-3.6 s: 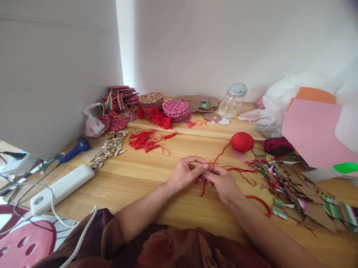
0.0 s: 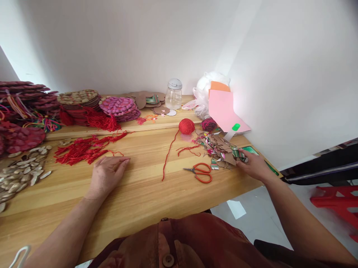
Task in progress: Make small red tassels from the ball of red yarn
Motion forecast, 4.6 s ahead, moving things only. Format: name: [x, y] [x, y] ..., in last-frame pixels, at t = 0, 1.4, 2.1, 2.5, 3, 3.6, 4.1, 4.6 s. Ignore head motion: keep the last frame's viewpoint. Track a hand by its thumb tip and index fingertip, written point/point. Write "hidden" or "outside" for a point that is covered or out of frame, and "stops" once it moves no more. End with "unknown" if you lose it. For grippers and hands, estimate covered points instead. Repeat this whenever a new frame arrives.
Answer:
length of red yarn: [166, 162] [162, 168] [156, 165] stops
left hand: [128, 161]/[128, 160] [159, 171]/[156, 173] [155, 168]/[157, 165] [152, 166]/[156, 161] [153, 167]/[154, 166] [148, 164]/[154, 154] [148, 162]/[152, 153] unknown
right hand: [239, 161]/[239, 150] [228, 156]/[229, 152] [156, 170]/[155, 166] [158, 165]/[158, 166] stops

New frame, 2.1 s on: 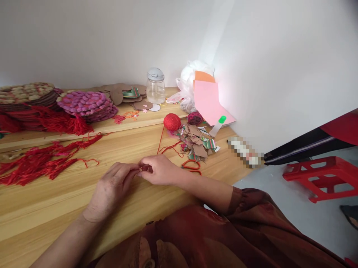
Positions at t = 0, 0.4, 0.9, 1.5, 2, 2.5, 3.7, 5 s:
length of red yarn: [140, 169] [140, 166] [139, 169] [138, 170] [137, 170] [140, 169] [147, 158] [144, 162]
left hand: [138, 174]/[140, 169] [135, 172]/[139, 165] [135, 172]/[137, 171] [129, 170]/[134, 158] [128, 167]/[132, 157] unknown
right hand: [139, 176]/[138, 171] [142, 169]/[142, 170] [141, 170]/[142, 171] [143, 169]/[142, 170] [141, 170]/[142, 171] [142, 170]/[143, 172] [149, 159]/[149, 160] [141, 161]/[144, 164]

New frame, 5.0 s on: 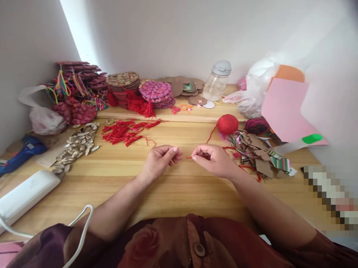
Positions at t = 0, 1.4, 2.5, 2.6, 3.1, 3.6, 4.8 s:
length of red yarn: [191, 157] [188, 165] [188, 165] [189, 163] [189, 165] [189, 165] [180, 132]
left hand: [179, 147]/[182, 152] [189, 159]/[188, 168] [192, 168]/[187, 171] [192, 166]/[187, 170] [188, 158]/[189, 167] [192, 168]/[189, 171] [153, 108]/[159, 110]
right hand: [194, 157]/[194, 161] [193, 165]/[193, 167] [193, 163]/[193, 166] [194, 162]/[194, 165] [193, 164]/[193, 166] [193, 164]/[193, 167] [192, 147]/[188, 150]

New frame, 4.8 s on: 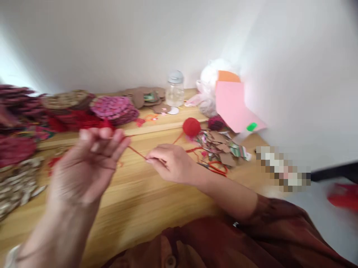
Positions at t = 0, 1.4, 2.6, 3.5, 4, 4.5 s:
length of red yarn: [133, 150] [139, 167] [150, 171] [150, 170] [137, 159] [135, 158]
left hand: [92, 131]/[97, 134] [134, 151]/[137, 152] [152, 165]/[154, 167] [152, 165]/[155, 167] [130, 151]/[133, 151] [126, 148]/[130, 148]
right hand: [150, 161]/[149, 164] [147, 169]/[150, 173] [151, 157]/[153, 160] [151, 156]/[152, 160] [150, 159]/[151, 163] [146, 170]/[152, 172]

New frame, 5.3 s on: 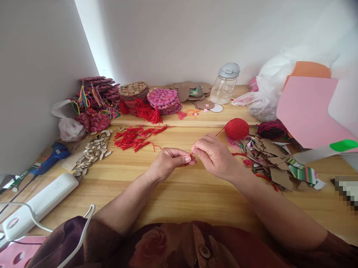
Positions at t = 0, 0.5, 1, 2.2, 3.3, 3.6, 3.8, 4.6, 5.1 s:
red-handled scissors: [267, 181] [267, 181] [267, 181] [267, 181] hidden hidden hidden [257, 187] [229, 193]
length of red yarn: [191, 157] [176, 146] [186, 152] [179, 147] [186, 162] [186, 162] [186, 162] [189, 163] [191, 166]
left hand: [192, 159]/[193, 159] [171, 137]/[173, 139] [186, 150]/[186, 150] [176, 140]/[181, 142] [191, 159]/[191, 157] [192, 158]/[191, 157] [192, 158]/[190, 157] [194, 161]/[192, 158] [198, 165]/[195, 162]
right hand: [195, 149]/[195, 156] [188, 158]/[189, 164] [192, 155]/[194, 160] [187, 161]/[191, 166] [203, 139]/[200, 139] [200, 152]/[201, 157] [217, 170]/[218, 174] [266, 193]/[271, 195] [225, 200]/[226, 201]

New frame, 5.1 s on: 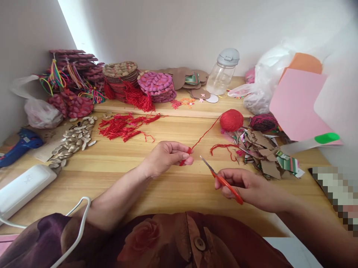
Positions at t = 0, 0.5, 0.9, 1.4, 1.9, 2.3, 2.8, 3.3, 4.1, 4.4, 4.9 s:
red-handled scissors: [224, 182] [216, 175] [212, 172] [210, 170] [210, 168] [208, 168] [214, 166] [220, 176] [237, 199] stops
length of red yarn: [186, 156] [186, 157] [186, 157] [186, 158] [186, 158] [185, 157] [180, 160] [180, 156] [184, 172] [183, 170] [189, 164]
left hand: [193, 155]/[190, 153] [191, 155]/[190, 154] [192, 156]/[191, 154] [192, 157]/[192, 155] [191, 158]/[192, 155] [190, 157]/[192, 154] [189, 155]/[191, 148] [186, 144]/[185, 137] [195, 164]/[194, 138] [193, 161]/[193, 139] [194, 157]/[200, 151]
right hand: [220, 189]/[219, 190] [207, 185]/[218, 181] [202, 181]/[213, 177] [200, 179]/[211, 175] [198, 175]/[210, 175] [194, 173]/[209, 173] [201, 174]/[212, 174] unknown

